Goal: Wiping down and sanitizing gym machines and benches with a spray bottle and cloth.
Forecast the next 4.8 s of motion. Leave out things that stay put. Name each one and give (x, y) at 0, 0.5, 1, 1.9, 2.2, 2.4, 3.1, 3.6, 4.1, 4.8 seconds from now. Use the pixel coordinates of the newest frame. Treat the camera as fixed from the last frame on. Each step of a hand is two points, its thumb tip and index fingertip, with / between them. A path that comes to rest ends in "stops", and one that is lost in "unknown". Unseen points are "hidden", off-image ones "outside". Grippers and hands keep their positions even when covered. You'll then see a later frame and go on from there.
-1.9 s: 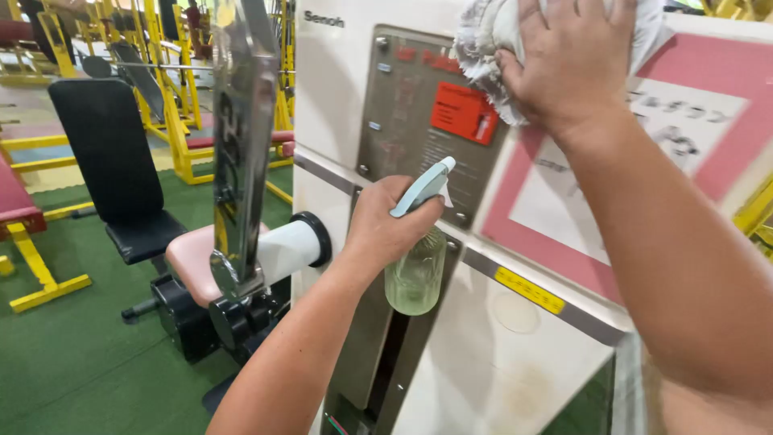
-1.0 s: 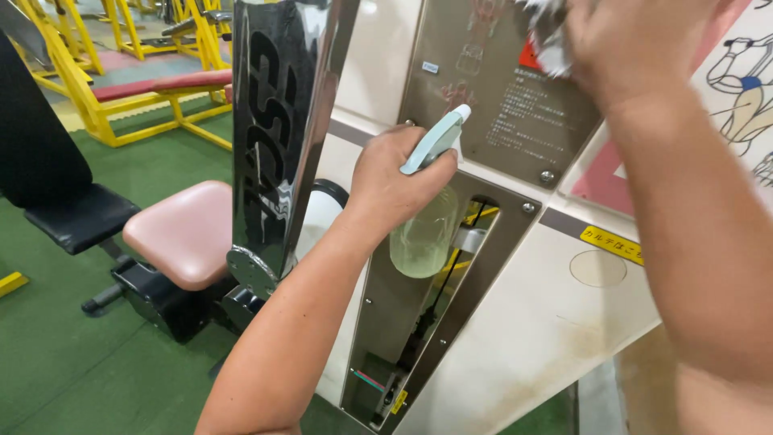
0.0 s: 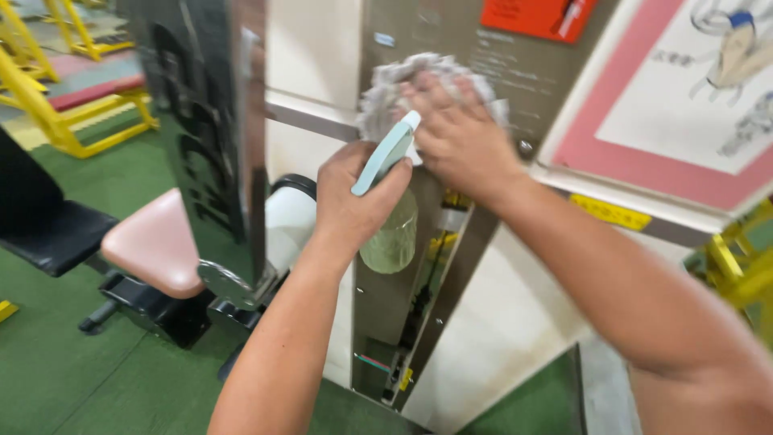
clear spray bottle with pale blue trigger: (390, 208) (463, 205) (436, 219) (366, 297) (369, 313) (376, 333) (393, 419) (453, 401) (438, 343) (455, 310)
round white fringed cleaning cloth with gray underside: (429, 106) (713, 163) (484, 73) (406, 187) (373, 231) (397, 291) (415, 307) (506, 234) (519, 205) (628, 231)
left hand: (404, 163)/(390, 169) (484, 169)/(468, 175) (453, 180)/(435, 189) (377, 265)/(370, 270) (377, 282)/(368, 291) (383, 296)/(377, 295) (393, 376)/(383, 381) (461, 368)/(445, 366) (458, 314)/(446, 314) (479, 290)/(464, 292)
right hand: (424, 148)/(399, 109) (689, 196)/(701, 143) (485, 79)/(502, 69) (402, 206)/(381, 176) (368, 253)/(353, 224) (376, 303)/(359, 281) (410, 317)/(395, 297) (501, 257)/(490, 231) (506, 227)/(497, 198) (616, 237)/(655, 210)

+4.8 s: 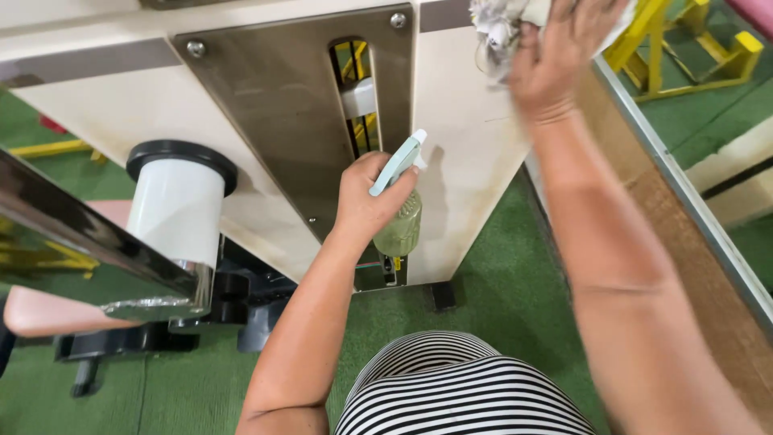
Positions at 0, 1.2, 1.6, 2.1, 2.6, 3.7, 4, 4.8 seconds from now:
clear spray bottle with pale blue trigger: (399, 203) (424, 182) (463, 194) (474, 237) (472, 258) outside outside outside
round white fringed cleaning cloth with gray underside: (531, 22) (516, 20) (489, 179) (516, 40) (521, 91) (378, 409) outside outside
left hand: (412, 171)/(400, 180) (430, 154)/(418, 161) (467, 167)/(451, 176) (475, 205)/(463, 215) (478, 225)/(463, 229) outside outside outside
right hand: (521, 35)/outside (511, 12)/outside (474, 195)/(470, 172) (519, 39)/outside (507, 124)/(547, 73) (363, 391)/(343, 418) outside outside

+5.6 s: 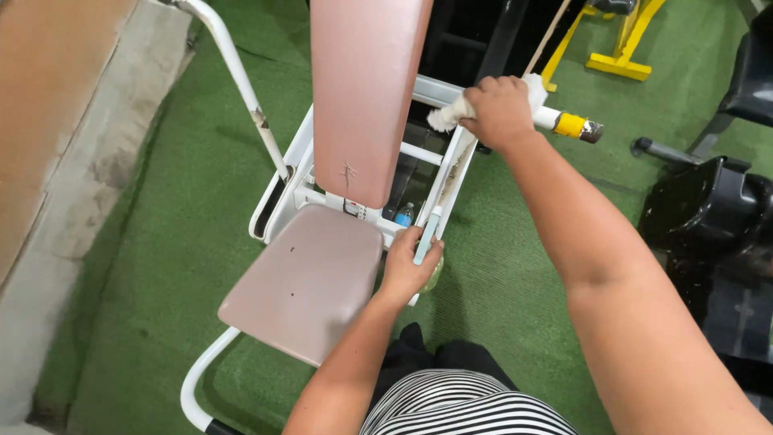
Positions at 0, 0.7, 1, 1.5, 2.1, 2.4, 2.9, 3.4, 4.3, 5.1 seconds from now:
clear spray bottle with pale blue trigger: (426, 255) (472, 180) (474, 174) (463, 138) (454, 146) (454, 146) (458, 161) (456, 175) (451, 212) (423, 219)
round white fringed cleaning cloth with gray underside: (489, 105) (494, 112) (498, 110) (553, 98) (580, 119) (536, 101) (613, 111) (508, 112) (509, 106) (459, 175)
left hand: (439, 244)/(429, 240) (487, 164)/(474, 162) (492, 153)/(479, 146) (482, 126)/(478, 117) (481, 131)/(488, 87) (482, 128)/(488, 90) (484, 143)/(495, 95) (473, 157)/(469, 117) (462, 193)/(457, 171) (435, 203)/(427, 186)
right hand: (465, 123)/(474, 94) (481, 100)/(499, 98) (489, 96)/(500, 97) (533, 140)/(545, 95) (560, 159)/(562, 128) (506, 121)/(512, 81) (590, 141)/(613, 112) (503, 120)/(499, 98) (493, 121)/(473, 100) (443, 178)/(456, 167)

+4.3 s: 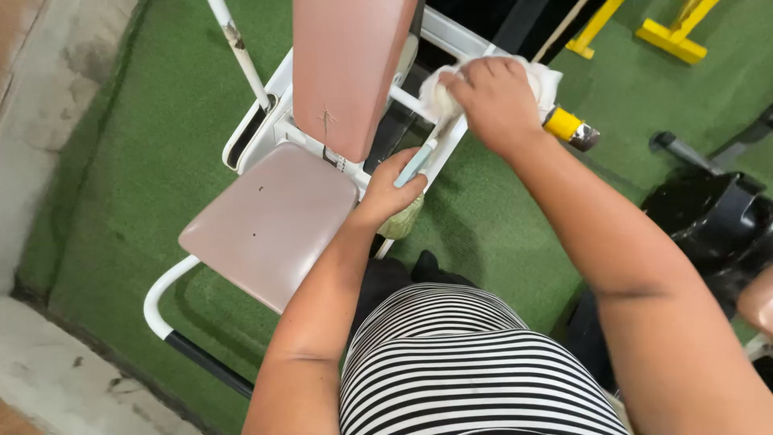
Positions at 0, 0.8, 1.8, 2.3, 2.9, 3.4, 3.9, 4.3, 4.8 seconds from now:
clear spray bottle with pale blue trigger: (405, 196) (380, 195) (356, 201) (355, 212) (343, 220) (325, 283) (283, 326) (259, 325) (268, 319)
round white fringed cleaning cloth with gray underside: (489, 89) (437, 149) (468, 104) (421, 190) (458, 118) (325, 203) (261, 275) (272, 287) (219, 263)
left hand: (420, 178)/(422, 151) (396, 179)/(393, 157) (370, 188)/(377, 175) (369, 207)/(372, 189) (356, 212)/(358, 193) (322, 262)/(311, 253) (280, 315)/(273, 321) (258, 316)/(250, 320) (261, 312)/(264, 319)
right hand: (469, 103)/(448, 74) (419, 148)/(436, 139) (430, 140)/(433, 102) (403, 205)/(408, 195) (438, 150)/(440, 146) (325, 198)/(324, 190) (266, 285)/(258, 264) (277, 307)/(261, 287) (219, 279)/(202, 265)

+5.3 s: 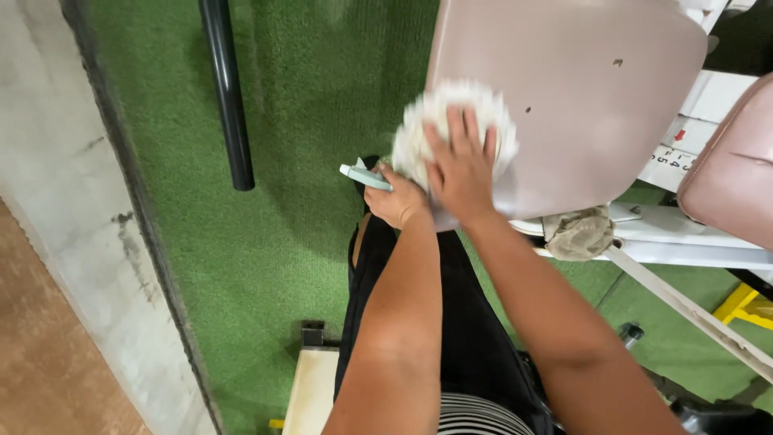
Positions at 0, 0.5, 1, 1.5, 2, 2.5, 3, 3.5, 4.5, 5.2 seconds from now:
clear spray bottle with pale blue trigger: (379, 184) (383, 187) (385, 180) (408, 50) (409, 43) (406, 47) (406, 47) (401, 50) (396, 46) (395, 48)
round white fringed cleaning cloth with gray underside: (454, 135) (454, 133) (463, 40) (483, 164) (510, 64) (489, 11) (514, 134) (512, 138) (508, 145) (513, 128)
left hand: (383, 165)/(377, 172) (385, 168)/(379, 177) (386, 166)/(383, 177) (424, 50)/(398, 49) (423, 38)/(398, 41) (423, 43)/(397, 41) (421, 38)/(398, 40) (421, 44)/(396, 47) (415, 31)/(399, 39) (414, 33)/(397, 46)
right hand: (428, 158)/(430, 121) (429, 158)/(426, 119) (428, 55)/(429, 9) (455, 185)/(462, 149) (479, 103)/(495, 56) (464, 53)/(450, 7) (492, 149)/(494, 114) unknown

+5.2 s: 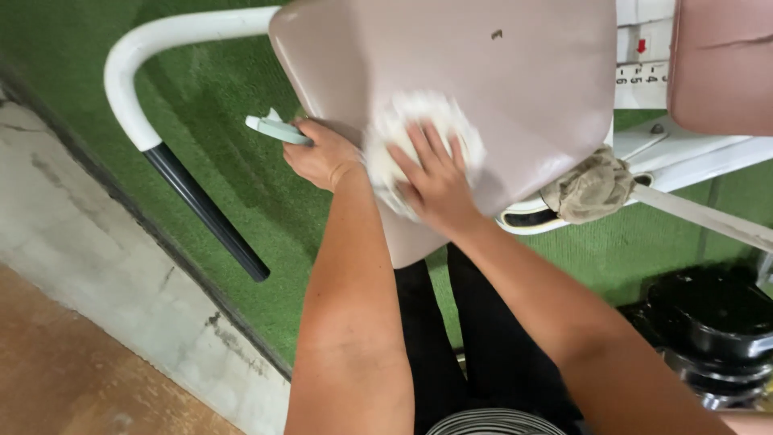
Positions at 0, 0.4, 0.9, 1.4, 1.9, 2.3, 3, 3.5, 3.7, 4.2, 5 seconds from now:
clear spray bottle with pale blue trigger: (291, 133) (289, 130) (293, 132) (289, 131) (278, 115) (302, 134) (509, 167) (497, 130) (485, 144) (506, 160) (490, 119)
round white fringed cleaning cloth with gray underside: (423, 150) (386, 53) (466, 170) (453, 79) (472, 31) (508, 126) (546, 138) (547, 34) (544, 142) outside (523, 3)
left hand: (296, 117)/(296, 126) (295, 116)/(292, 126) (295, 117)/(294, 123) (296, 118)/(294, 123) (295, 116)/(273, 126) (332, 155)/(306, 145) (500, 148)/(475, 127) (520, 94)/(493, 76) (506, 107)/(482, 75) (534, 124)/(517, 111) (514, 83)/(482, 33)
right hand: (399, 177)/(388, 139) (360, 82)/(348, 34) (437, 185)/(441, 148) (428, 105)/(438, 51) (445, 56)/outside (482, 149)/(490, 105) (518, 160)/(522, 121) (512, 72)/(532, 13) (514, 158)/(526, 116) outside (492, 46)/outside

